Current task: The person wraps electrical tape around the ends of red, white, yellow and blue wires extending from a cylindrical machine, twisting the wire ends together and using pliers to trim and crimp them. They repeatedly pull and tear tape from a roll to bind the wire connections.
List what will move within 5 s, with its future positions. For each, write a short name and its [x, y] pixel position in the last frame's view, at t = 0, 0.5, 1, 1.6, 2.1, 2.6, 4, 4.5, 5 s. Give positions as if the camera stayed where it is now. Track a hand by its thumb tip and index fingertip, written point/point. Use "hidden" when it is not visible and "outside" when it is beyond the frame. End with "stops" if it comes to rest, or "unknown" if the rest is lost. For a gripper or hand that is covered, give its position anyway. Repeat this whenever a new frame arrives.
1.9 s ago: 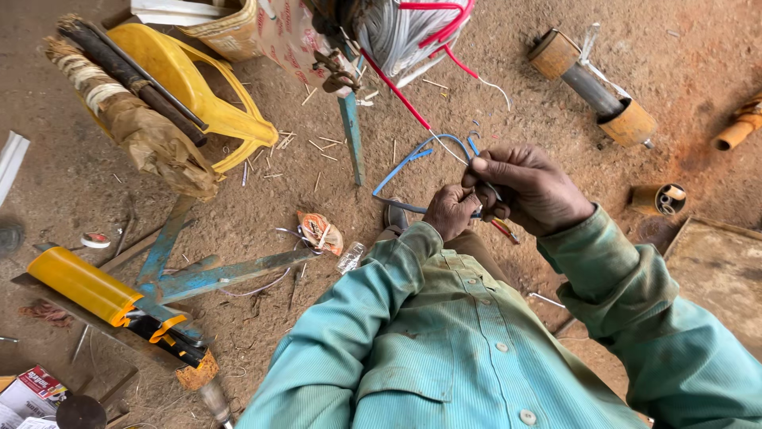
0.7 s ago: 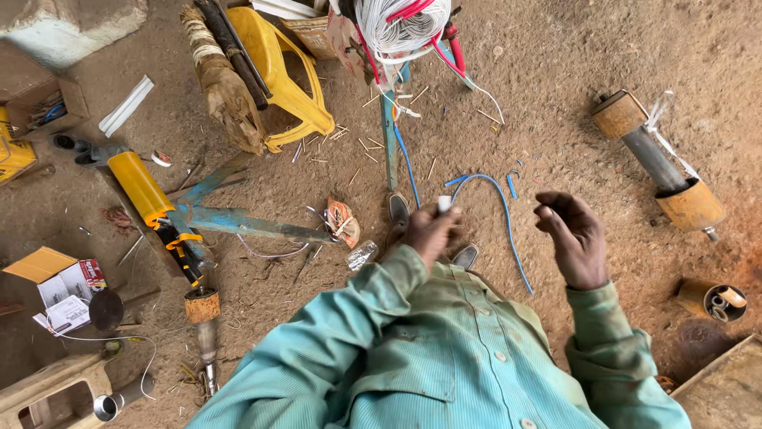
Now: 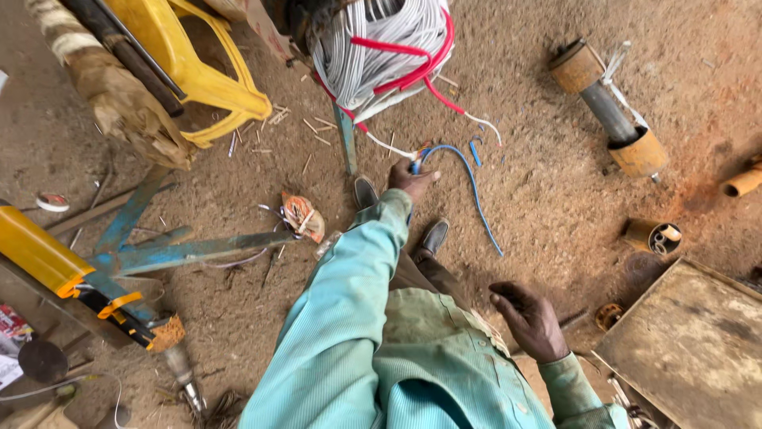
white electrical tape roll: [503, 253] [549, 264] [465, 269] [512, 237] [499, 291] [554, 243] [605, 271] [491, 248] [546, 210]
blue cable with red, yellow and blue cores: [416, 169] [518, 260] [526, 321] [538, 310] [552, 309] [557, 311] [550, 288] [529, 307] [519, 306]
white lead wire with red sleeve: [379, 142] [418, 166] [443, 191] [415, 195] [446, 200] [433, 198] [418, 180] [415, 194] [410, 191]
left hand: [452, 167]/[431, 163] [554, 278]/[555, 261] [508, 304]/[486, 280] [483, 255]/[512, 247] [512, 333]/[527, 291] [539, 273]/[548, 257] [565, 305]/[618, 269] [524, 212]/[492, 231] [563, 249]/[541, 223]
right hand: [496, 299]/[492, 288] [533, 286]/[534, 256] [563, 266]/[536, 287] [622, 250]/[565, 245] [594, 271]/[592, 247] [578, 275]/[590, 230] [560, 250]/[545, 239] [529, 252]/[535, 237] [536, 254]/[524, 235]

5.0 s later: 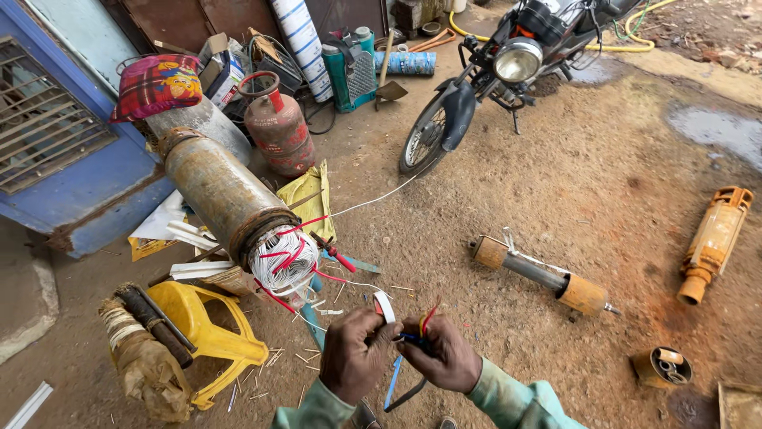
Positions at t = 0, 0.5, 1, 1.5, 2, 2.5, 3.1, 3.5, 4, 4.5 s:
white electrical tape roll: [383, 307] [384, 347] [382, 349] [377, 351] [363, 339] [351, 374] [353, 370] [355, 322] [355, 371] [359, 357]
blue cable with red, yellow and blue cores: [413, 391] [421, 386] [406, 387] [391, 398] [377, 409] [396, 413] [383, 408] [372, 406] [389, 390] [364, 396]
white lead wire with red sleeve: [307, 322] [307, 320] [308, 325] [302, 321] [291, 325] [296, 324] [288, 321] [288, 323] [300, 330] [290, 323]
left hand: [400, 325]/[392, 319] [399, 358]/[391, 335] [380, 312]/[370, 329] [382, 324]/[377, 341] [367, 361]/[363, 340] [362, 369]/[355, 356] [355, 331]/[348, 341] [369, 336]/[357, 345] [365, 406]/[362, 377] [367, 324]/[360, 340]
right hand: [403, 343]/[395, 335] [395, 331]/[394, 339] [393, 341]/[394, 330] [398, 351]/[399, 337] [381, 364]/[382, 340] [375, 354]/[374, 349] [372, 359]/[370, 354] [370, 367]/[370, 355] [383, 353]/[378, 341] [375, 357]/[368, 338]

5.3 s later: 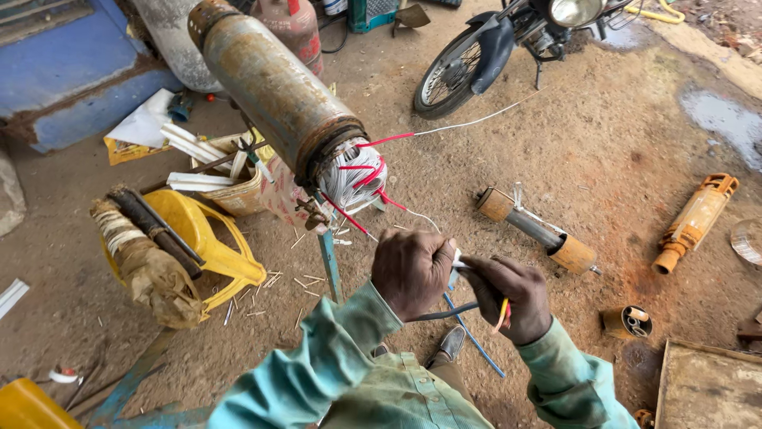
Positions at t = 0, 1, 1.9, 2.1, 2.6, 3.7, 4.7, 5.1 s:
white electrical tape roll: [455, 265] [462, 279] [466, 248] [456, 230] [460, 251] [446, 229] [437, 255] [438, 226]
blue cable with red, yellow and blue cores: [455, 311] [480, 299] [463, 298] [450, 297] [473, 293] [445, 298] stops
white lead wire with red sleeve: [369, 236] [391, 238] [373, 229] [375, 231] [381, 231] [372, 230] [355, 220] [377, 229]
left hand: [459, 245]/[441, 259] [485, 303]/[470, 288] [475, 277]/[462, 250] [466, 236]/[453, 250] [464, 291]/[454, 257] [460, 238]/[450, 242] [432, 233]/[426, 242] [454, 258]/[443, 238]
right hand: [467, 271]/[468, 256] [474, 272]/[465, 264] [470, 272]/[460, 263] [465, 256]/[468, 251] [474, 264]/[461, 258] [455, 257]/[458, 249] [457, 246]/[461, 237] [455, 264]/[452, 253]

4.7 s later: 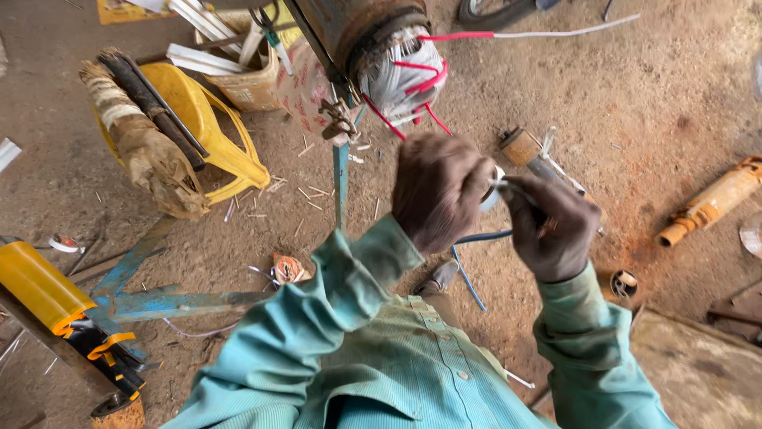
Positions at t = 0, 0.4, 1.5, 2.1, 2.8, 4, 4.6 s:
white electrical tape roll: [491, 191] [501, 157] [480, 198] [487, 142] [485, 142] [473, 183] [455, 186]
blue cable with red, yellow and blue cores: [486, 236] [485, 237] [481, 229] [478, 223] [477, 223] [497, 213] [482, 219]
white lead wire with red sleeve: [396, 133] [420, 149] [417, 149] [410, 138] [412, 138] [430, 153] [430, 155]
left hand: [493, 164]/[479, 173] [513, 197]/[502, 172] [493, 165]/[477, 187] [506, 156]/[496, 165] [504, 158]/[493, 163] [485, 205]/[484, 187] [473, 188]/[462, 181]
right hand: [511, 185]/[518, 174] [504, 204]/[502, 191] [499, 186]/[503, 175] [501, 175]/[505, 171] [495, 180]/[500, 176] [489, 185]/[480, 182] [484, 182]/[480, 184]

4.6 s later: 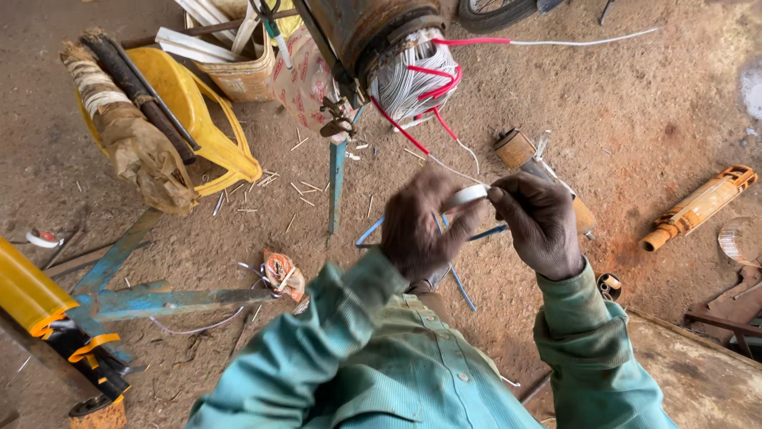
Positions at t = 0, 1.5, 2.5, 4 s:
white electrical tape roll: [466, 198] [460, 188] [475, 150] [471, 142]
blue cable with red, yellow and blue cores: [491, 231] [484, 219] [468, 212] [464, 201]
white lead wire with red sleeve: [439, 163] [434, 154] [417, 142] [407, 132]
left hand: [485, 200]/[473, 192] [476, 189]/[464, 182] [492, 180]/[486, 165] [485, 154]/[479, 163]
right hand: [493, 193]/[489, 195] [487, 183]/[486, 184] [483, 188]/[491, 190] [480, 170]/[486, 168]

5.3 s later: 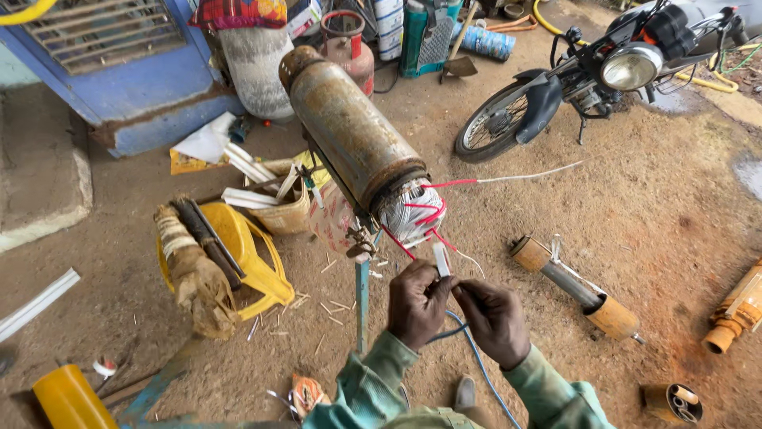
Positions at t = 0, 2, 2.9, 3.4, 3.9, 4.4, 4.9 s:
blue cable with red, yellow and blue cores: [450, 332] [422, 360] [575, 397] [566, 396] [547, 374] [545, 369] [548, 344]
white lead wire with red sleeve: [408, 253] [459, 326] [464, 300] [465, 302] [456, 295] [451, 289] [458, 287]
left hand: [458, 272]/[449, 274] [315, 206]/[298, 191] [585, 388]/[590, 392] [571, 381]/[572, 391] [569, 373]/[565, 384] [563, 376]/[558, 390] [565, 364]/[562, 356]
right hand: [462, 295]/[455, 288] [476, 364]/[464, 372] [567, 361]/[546, 344] [557, 352]/[556, 347] [570, 315]/[572, 293] [585, 287]/[579, 288] [558, 333]/[543, 323]

